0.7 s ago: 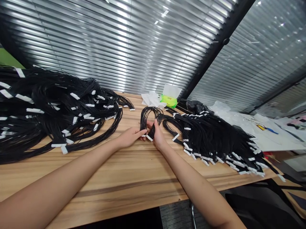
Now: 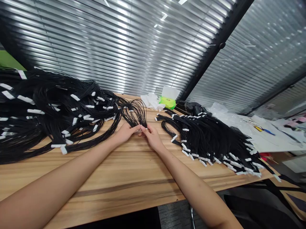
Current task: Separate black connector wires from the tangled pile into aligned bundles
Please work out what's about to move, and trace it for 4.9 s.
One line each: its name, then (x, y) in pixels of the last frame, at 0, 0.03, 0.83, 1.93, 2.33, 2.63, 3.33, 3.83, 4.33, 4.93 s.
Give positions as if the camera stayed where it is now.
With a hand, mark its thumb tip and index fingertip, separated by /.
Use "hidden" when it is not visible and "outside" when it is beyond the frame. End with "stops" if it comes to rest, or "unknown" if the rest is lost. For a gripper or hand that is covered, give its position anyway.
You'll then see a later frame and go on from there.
black wire bundle with white connectors: (137, 116) (137, 116) (138, 119) (134, 121) stops
left hand: (143, 126)/(143, 127) (143, 125)/(143, 127) (139, 120)/(142, 128) (140, 125)/(146, 126) (141, 123)/(147, 127) (142, 122)/(150, 126) (141, 126)/(144, 126) (142, 121)/(147, 127) (141, 121)/(147, 125) (142, 123)/(149, 126)
right hand: (141, 126)/(139, 126) (141, 126)/(139, 126) (143, 126)/(138, 128) (141, 127)/(137, 129) (138, 129)/(136, 133) (138, 129)/(136, 134) (139, 128)/(136, 132) (141, 127)/(138, 131) (141, 126)/(137, 133) (140, 127)/(139, 137)

